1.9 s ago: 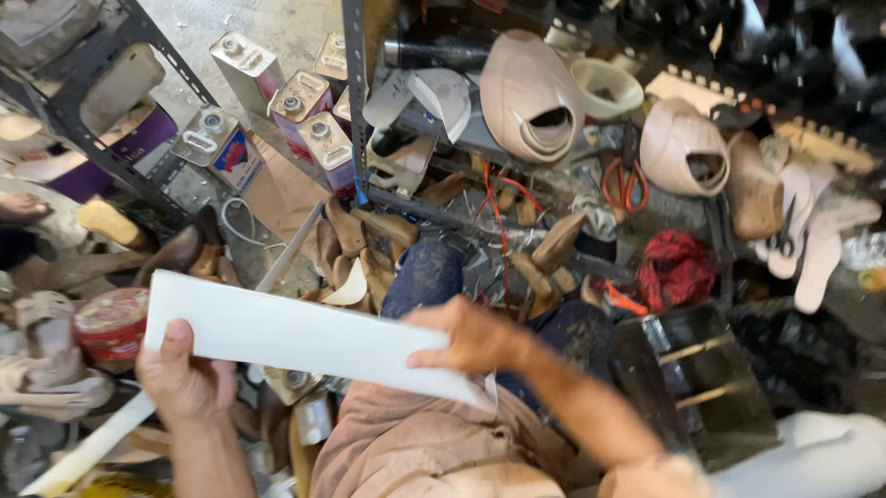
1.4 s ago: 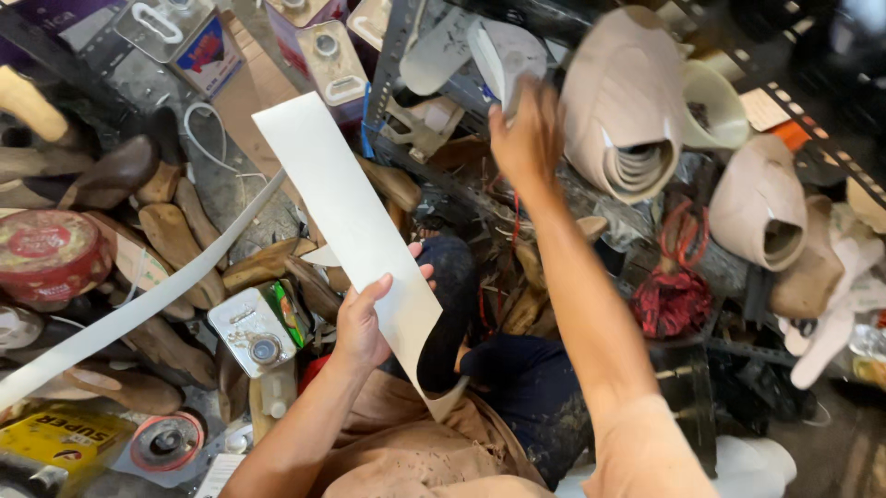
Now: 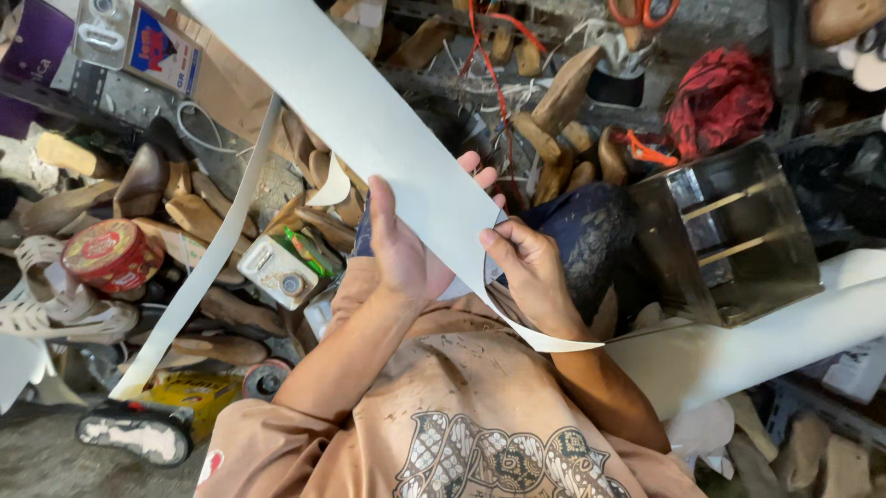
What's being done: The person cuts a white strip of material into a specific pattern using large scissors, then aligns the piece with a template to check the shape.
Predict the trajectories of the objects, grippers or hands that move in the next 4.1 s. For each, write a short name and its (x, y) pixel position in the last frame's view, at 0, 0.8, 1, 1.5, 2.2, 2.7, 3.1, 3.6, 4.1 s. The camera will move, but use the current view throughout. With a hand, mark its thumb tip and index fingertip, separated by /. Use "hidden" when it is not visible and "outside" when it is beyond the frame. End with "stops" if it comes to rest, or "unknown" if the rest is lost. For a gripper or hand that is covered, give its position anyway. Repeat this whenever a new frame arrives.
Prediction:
wide white material strip: (353, 125) (334, 147) (350, 143) (396, 157) (415, 185) (330, 149) (376, 153) (391, 149) (415, 180)
grey half-moon template: (487, 256) (483, 237) (483, 237) (485, 244) (485, 240) (498, 247) (483, 249) (494, 246) (489, 235)
left hand: (374, 188)/(463, 156) (350, 201)/(416, 143) (362, 201)/(439, 156) (366, 189)/(442, 156) (421, 212)/(431, 201) (394, 195)/(413, 146) (382, 193)/(441, 152) (426, 193)/(453, 169) (430, 214)/(442, 221)
right hand: (485, 238)/(487, 257) (469, 257)/(472, 271) (464, 264)/(472, 278) (456, 280)/(475, 275) (461, 277)/(469, 278) (477, 266)/(480, 271) (461, 276)/(468, 281) (467, 266)/(477, 275) (472, 261)/(469, 254)

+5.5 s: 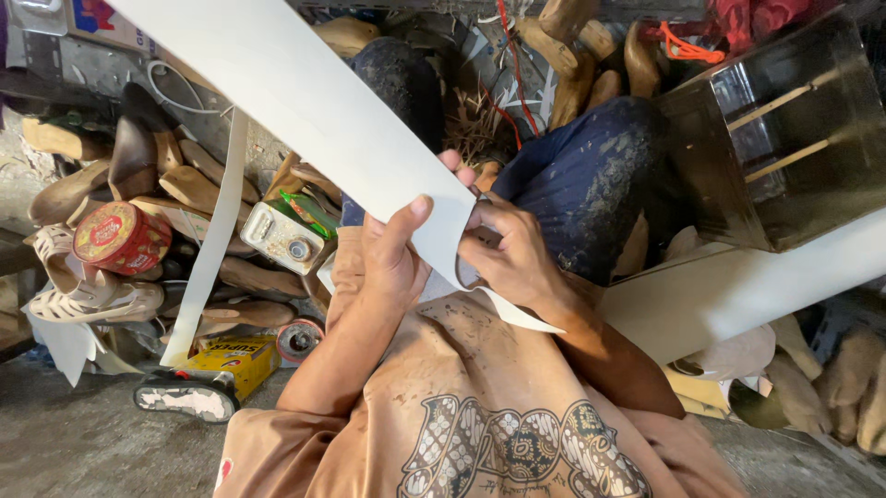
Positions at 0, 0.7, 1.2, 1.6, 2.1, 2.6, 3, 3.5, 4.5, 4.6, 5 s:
wide white material strip: (312, 100) (320, 98) (382, 114) (370, 112) (362, 112) (365, 114) (353, 110) (352, 108) (346, 114) stops
grey half-moon template: (440, 285) (459, 269) (528, 159) (432, 176) (426, 174) (427, 175) (437, 169) stops
left hand: (436, 203)/(435, 158) (432, 182)/(425, 156) (459, 193)/(458, 179) (450, 202)/(449, 190) (440, 187)/(446, 181) (448, 188)/(449, 187) (446, 179)/(450, 176) (447, 183)/(454, 184) (460, 192)/(459, 195) (459, 191)/(460, 194) (459, 195)/(457, 202)
right hand: (456, 238)/(462, 239) (463, 235)/(470, 239) (536, 176)/(557, 109) (442, 177)/(430, 140) (436, 166)/(430, 133) (437, 165)/(437, 135) (479, 160)/(474, 148) (467, 174)/(474, 175) (453, 158)/(431, 135) (456, 156)/(434, 133) (464, 157)/(447, 134)

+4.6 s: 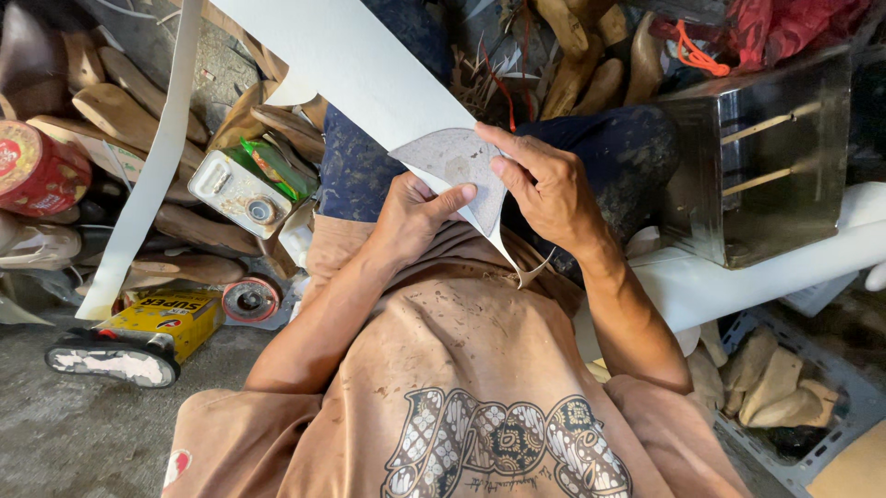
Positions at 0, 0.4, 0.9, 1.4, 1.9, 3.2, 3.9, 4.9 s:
wide white material strip: (360, 76) (353, 74) (362, 74) (373, 74) (258, 25) (140, 24) (133, 45) (159, 10)
grey half-moon template: (458, 166) (460, 163) (459, 164) (460, 164) (440, 158) (434, 93) (410, 109) (451, 160)
large orange-handled scissors: hidden hidden hidden hidden outside (550, 251) (530, 261) (557, 272)
left hand: (477, 187)/(476, 189) (473, 189)/(468, 196) (476, 187)/(469, 202) (481, 185)/(475, 196) (464, 170)/(449, 132) (474, 113)/(427, 57) (447, 121)/(410, 76) (486, 182)/(464, 123)
right hand: (491, 157)/(470, 125) (497, 157)/(482, 127) (505, 163)/(494, 139) (503, 161)/(487, 133) outside (513, 284)/(509, 254) (491, 280)/(502, 283) (510, 290)/(507, 272)

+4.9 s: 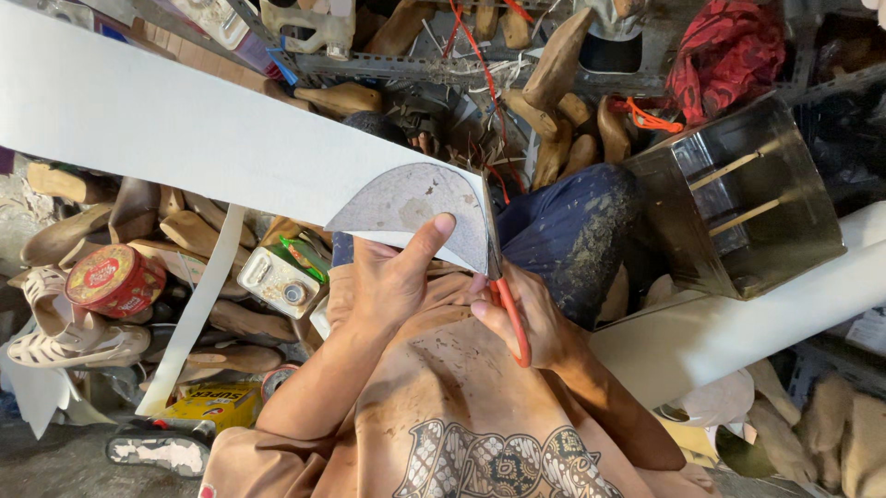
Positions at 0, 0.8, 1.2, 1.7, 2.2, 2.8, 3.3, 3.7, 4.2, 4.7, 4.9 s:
wide white material strip: (221, 136) (243, 133) (265, 131) (307, 116) (340, 121) (372, 129) (384, 132) (397, 135) (413, 140) (408, 154) (403, 161)
grey half-moon template: (415, 208) (427, 220) (432, 230) (437, 236) (440, 243) (443, 250) (445, 257) (447, 261) (444, 264) (430, 282) (422, 286)
large orange-handled scissors: (498, 274) (505, 273) (508, 274) (509, 279) (511, 284) (510, 284) (511, 289) (512, 290) (503, 291) (490, 300) (477, 301)
left hand: (445, 221)/(420, 181) (454, 237)/(433, 194) (460, 247)/(447, 209) (459, 263)/(451, 223) (464, 274)/(459, 233) (464, 277)/(468, 239) (462, 288)/(465, 247) (464, 294)/(472, 252) (469, 304)/(483, 263) (437, 315)/(452, 275) (438, 325)/(455, 288)
right hand: (473, 301)/(471, 289) (478, 295)/(493, 303) (481, 303)/(496, 302) (491, 315)/(502, 316) (495, 321)/(504, 320) (495, 319)/(502, 316) (494, 322)/(508, 324) (497, 323)/(506, 321) (492, 335)/(496, 321) (482, 334)/(494, 331) (473, 333)/(482, 331)

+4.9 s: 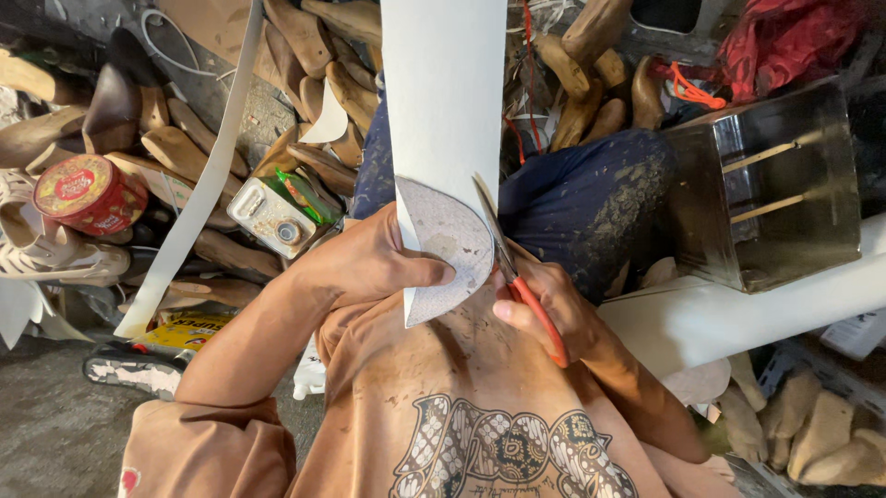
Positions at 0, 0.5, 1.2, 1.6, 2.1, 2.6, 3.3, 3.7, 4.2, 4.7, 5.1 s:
wide white material strip: (446, 97) (449, 112) (457, 119) (452, 124) (458, 128) (455, 136) (443, 160) (448, 111) stops
grey half-moon template: (447, 245) (434, 259) (422, 268) (420, 271) (419, 277) (417, 289) (416, 306) (431, 218) (554, 228) (583, 215) (544, 92)
large orange-handled scissors: (509, 270) (496, 274) (484, 275) (479, 275) (471, 271) (458, 273) (449, 282) (563, 240) (695, 208) (708, 220) (575, 266)
left hand: (461, 290)/(483, 251) (438, 297)/(461, 269) (419, 302)/(443, 282) (416, 302)/(438, 287) (411, 307)/(432, 293) (415, 317)/(429, 304) (415, 336)/(428, 318) (472, 244)/(472, 227) (536, 263)/(540, 231) (568, 256)/(581, 233) (548, 153)/(540, 123)
right hand: (496, 302)/(503, 300) (480, 311)/(495, 312) (477, 313)/(497, 314) (474, 306)/(495, 309) (473, 299)/(496, 303) (453, 304)/(481, 300) (450, 311)/(481, 308) (508, 302)/(504, 278) (617, 217)/(616, 217) (662, 234)/(618, 246) (545, 306)/(536, 283)

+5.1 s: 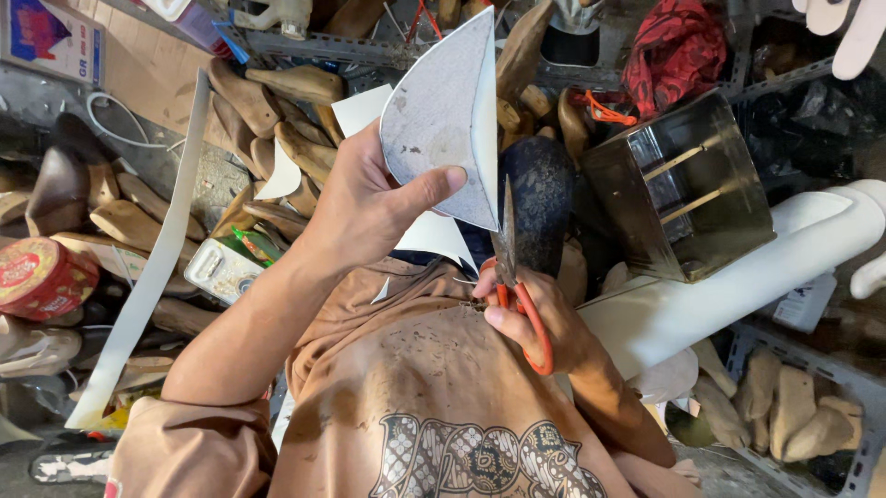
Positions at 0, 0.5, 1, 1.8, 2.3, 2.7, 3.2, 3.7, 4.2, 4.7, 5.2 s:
grey half-moon template: (446, 125) (435, 129) (440, 133) (447, 150) (459, 181) (467, 193) (474, 205) (495, 219) (510, 239) stops
large orange-handled scissors: (508, 273) (505, 274) (508, 274) (509, 277) (510, 278) (518, 282) (524, 301) (533, 324) (531, 332) (529, 328) (548, 209)
left hand: (459, 174)/(448, 150) (457, 178)/(445, 155) (457, 181)/(447, 159) (462, 184)/(454, 158) (473, 206)/(464, 181) (481, 218)/(472, 193) (484, 223)/(476, 209) (499, 235)/(492, 223) (513, 248)/(506, 236) (512, 245)/(506, 233) (509, 252)/(503, 236)
right hand: (487, 312)/(478, 293) (482, 304)/(483, 299) (481, 301)/(491, 307) (487, 300)/(504, 310) (484, 300)/(497, 309) (487, 296)/(499, 308) (488, 300)/(499, 313) (488, 288)/(513, 298) (503, 286)/(509, 288) (522, 268)/(518, 262) (546, 260)/(527, 247)

